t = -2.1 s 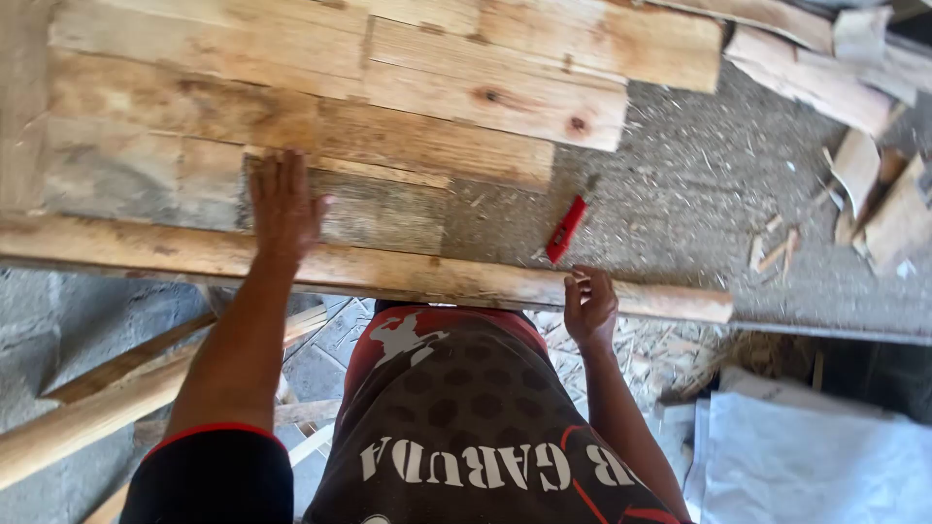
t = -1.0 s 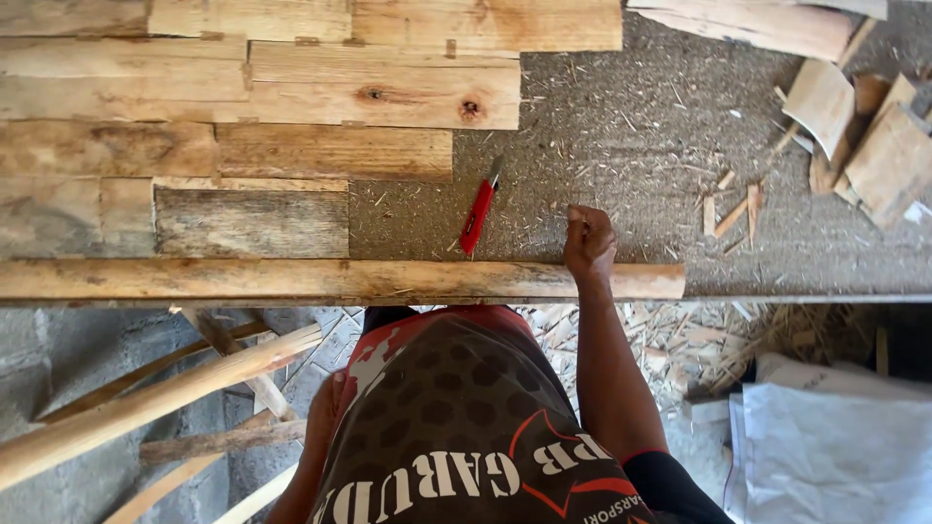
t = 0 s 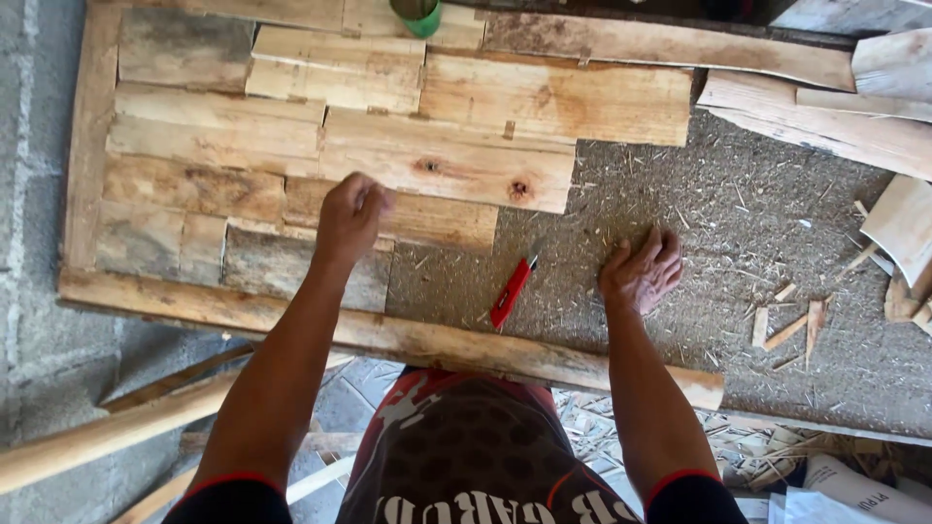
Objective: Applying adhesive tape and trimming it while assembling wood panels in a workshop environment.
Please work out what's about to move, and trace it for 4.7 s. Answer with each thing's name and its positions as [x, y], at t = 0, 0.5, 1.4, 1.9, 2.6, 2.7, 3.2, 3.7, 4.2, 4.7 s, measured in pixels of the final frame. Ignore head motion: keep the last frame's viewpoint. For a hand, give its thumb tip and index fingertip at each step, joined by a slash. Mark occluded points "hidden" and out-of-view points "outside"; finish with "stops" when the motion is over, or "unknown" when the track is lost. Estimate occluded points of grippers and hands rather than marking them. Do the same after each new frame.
brown tape roll: hidden outside outside [562, 239] [544, 351] [539, 351] [521, 336] [527, 313] [581, 283] [615, 247]
left hand: [380, 186]/[380, 196] outside outside [537, 263]/[551, 212] [559, 334]/[553, 323] [552, 341]/[544, 319] [521, 319]/[523, 309] [490, 274]/[492, 275] [473, 284]/[473, 274] [463, 286]/[467, 284]
right hand: [624, 242]/[657, 228] [618, 242]/[650, 228] [617, 235]/[648, 220] [609, 239]/[645, 225] [557, 343]/[549, 314] [564, 340]/[555, 320] [547, 320]/[548, 312] [558, 307]/[563, 295] [607, 277]/[607, 270] [650, 244]/[666, 235]

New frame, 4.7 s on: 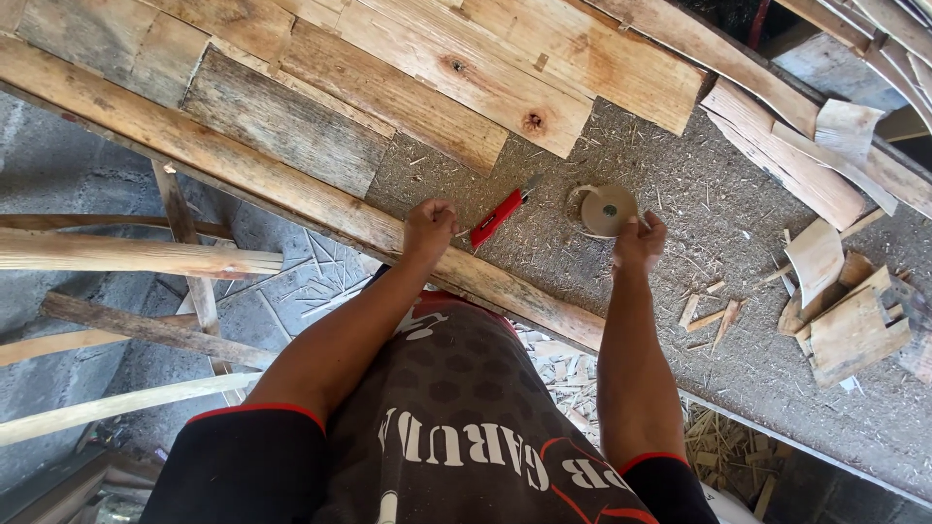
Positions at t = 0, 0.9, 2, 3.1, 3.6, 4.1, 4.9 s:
red utility knife: [498, 217] [557, 207] [576, 215] [604, 232] [572, 282] [563, 276] [552, 270]
left hand: [452, 211]/[456, 210] [356, 325]/[363, 314] [495, 257]/[483, 257] [515, 252]/[533, 242] [509, 256]/[532, 249] [516, 256]/[538, 247] [519, 246]/[518, 235]
right hand: [633, 218]/[646, 214] [546, 216]/[553, 209] [550, 221]/[573, 215] [572, 240]/[587, 224] [556, 291]/[552, 276] [549, 286]/[545, 276] [549, 293]/[543, 281]

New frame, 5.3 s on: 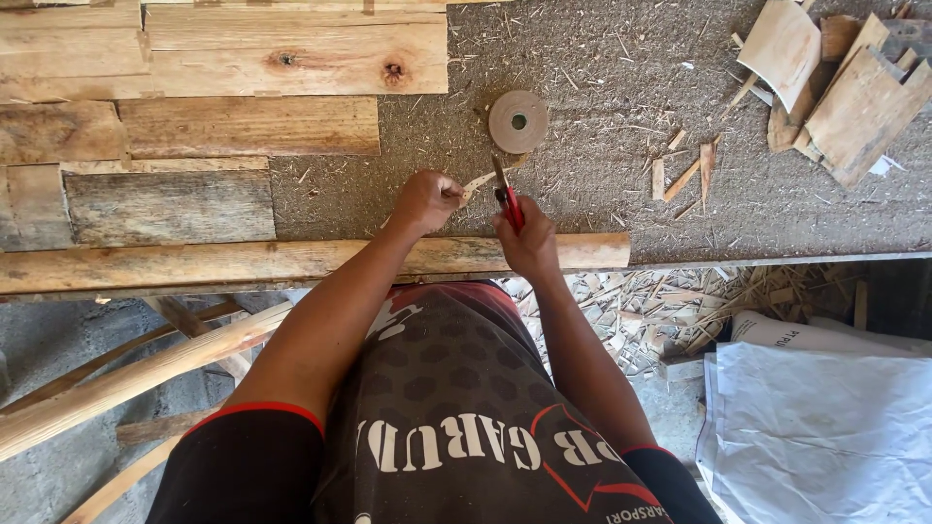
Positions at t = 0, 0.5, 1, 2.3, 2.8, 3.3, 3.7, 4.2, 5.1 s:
red utility knife: [511, 205] [509, 188] [540, 201] [511, 212] [506, 212] [538, 206] [593, 175] [620, 181] [620, 181]
short strip of brown tape: hidden hidden hidden hidden [490, 177] [458, 198] [442, 222] [461, 231] [411, 199]
left hand: [462, 201]/[460, 198] [465, 201]/[461, 204] [454, 210]/[462, 209] [474, 210]/[489, 183] [478, 209]/[494, 188] [457, 205]/[449, 144] [444, 228]/[415, 189] [447, 238]/[443, 195] [411, 203]/[413, 194]
right hand: [500, 221]/[505, 219] [492, 199]/[501, 198] [537, 214]/[542, 210] [519, 224]/[518, 217] [517, 222]/[518, 218] [539, 218]/[537, 205] [588, 188]/[605, 173] [473, 231]/[466, 217] [419, 201]/[415, 195]

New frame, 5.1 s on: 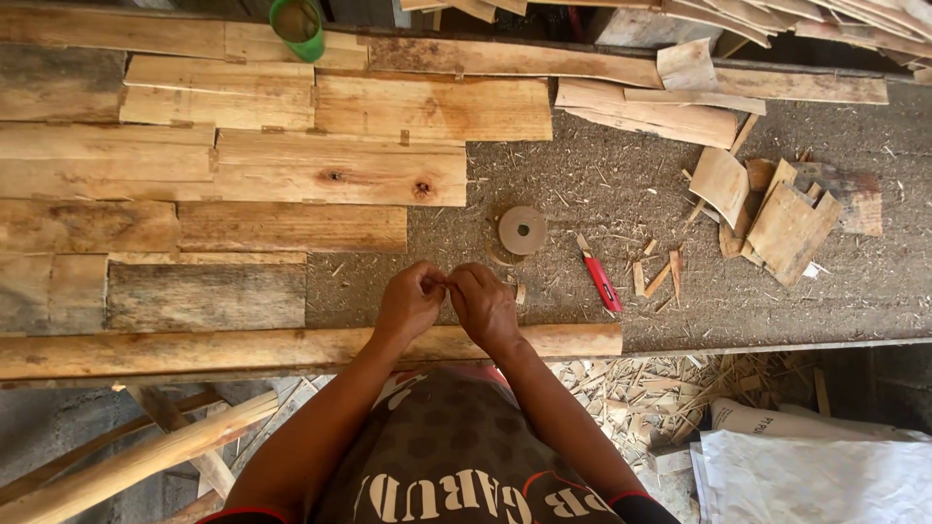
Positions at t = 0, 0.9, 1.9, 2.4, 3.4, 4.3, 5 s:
green plastic cup: [299, 26] [299, 26] outside [368, 87] [470, 261] [476, 248] [478, 242]
short strip of brown tape: [444, 282] hidden [486, 284] [510, 284] [478, 260] stops
left hand: [441, 285]/[442, 278] [319, 73]/[312, 58] [352, 23]/outside [393, 118]/[336, 35] [478, 286]/[440, 224] [474, 241]/[444, 236] [470, 252]/[452, 231]
right hand: [454, 285]/[452, 279] [494, 277]/[494, 277] [499, 288]/[498, 287] [507, 283]/[506, 282] [487, 263]/[491, 261] [491, 258]/[508, 247] [487, 257]/[501, 242]

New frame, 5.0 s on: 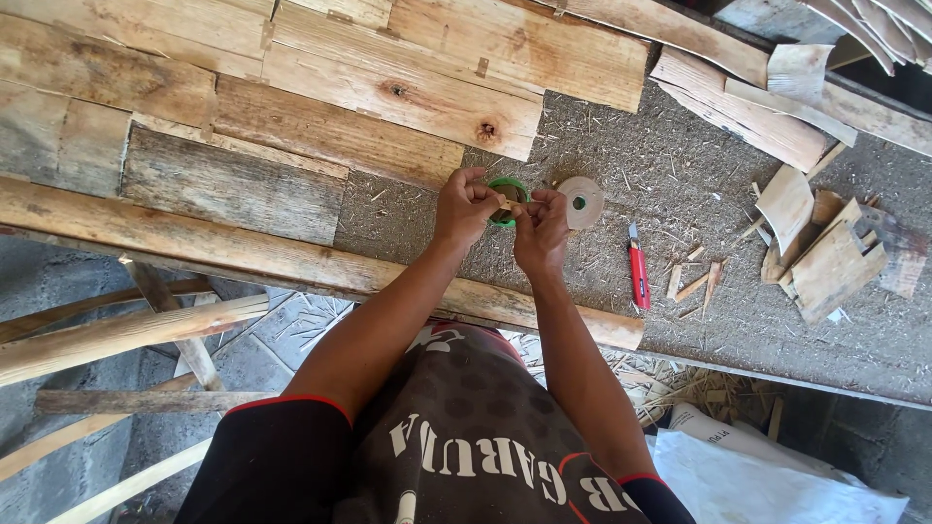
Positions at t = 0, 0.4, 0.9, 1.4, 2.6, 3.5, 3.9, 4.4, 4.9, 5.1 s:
short strip of brown tape: [508, 204] [507, 202] [509, 205] [503, 250] [218, 206] [138, 165] [150, 166] [145, 166] hidden hidden
left hand: [500, 196]/[483, 170] [498, 193]/[485, 160] [499, 193]/[490, 163] [484, 248]/[475, 208] [197, 211]/[170, 200] [174, 185]/[93, 167] [168, 186]/[130, 167] stops
right hand: [517, 206]/[535, 193] [534, 209]/[536, 196] [526, 235]/[525, 197] [498, 251]/[499, 239] [231, 193]/[238, 196] [139, 150]/[145, 146] [140, 148]/[147, 143] [135, 149]/[136, 143] [173, 165]/[108, 145] [187, 175]/[116, 147]

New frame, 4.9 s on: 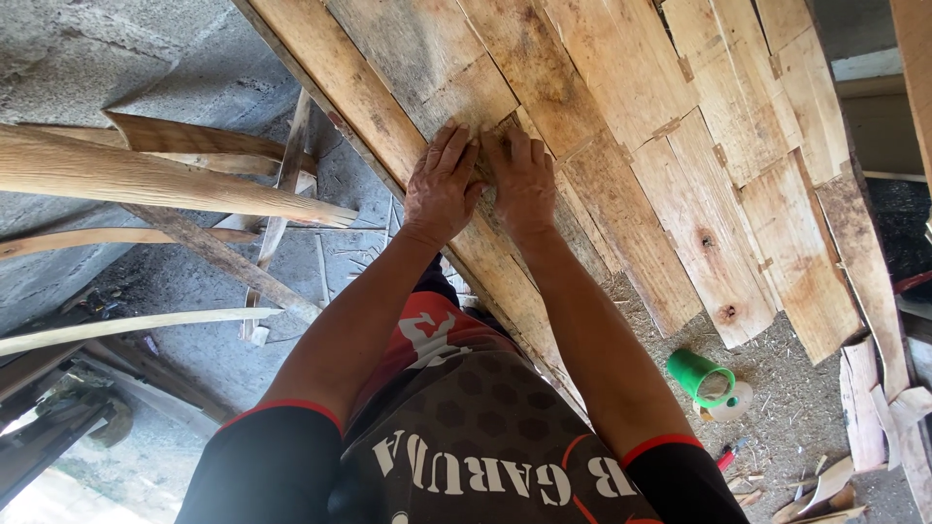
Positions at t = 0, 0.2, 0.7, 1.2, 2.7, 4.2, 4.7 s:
left hand: [485, 187]/[474, 141] [486, 186]/[474, 139] [481, 185]/[470, 139] [481, 182]/[459, 117] [477, 179]/[448, 113] [484, 179]/[453, 112] [479, 180]/[457, 113]
right hand: [505, 172]/[488, 124] [500, 181]/[486, 124] [495, 173]/[496, 114] [498, 176]/[483, 119] [490, 175]/[464, 131] [499, 178]/[494, 117] [500, 182]/[466, 140]

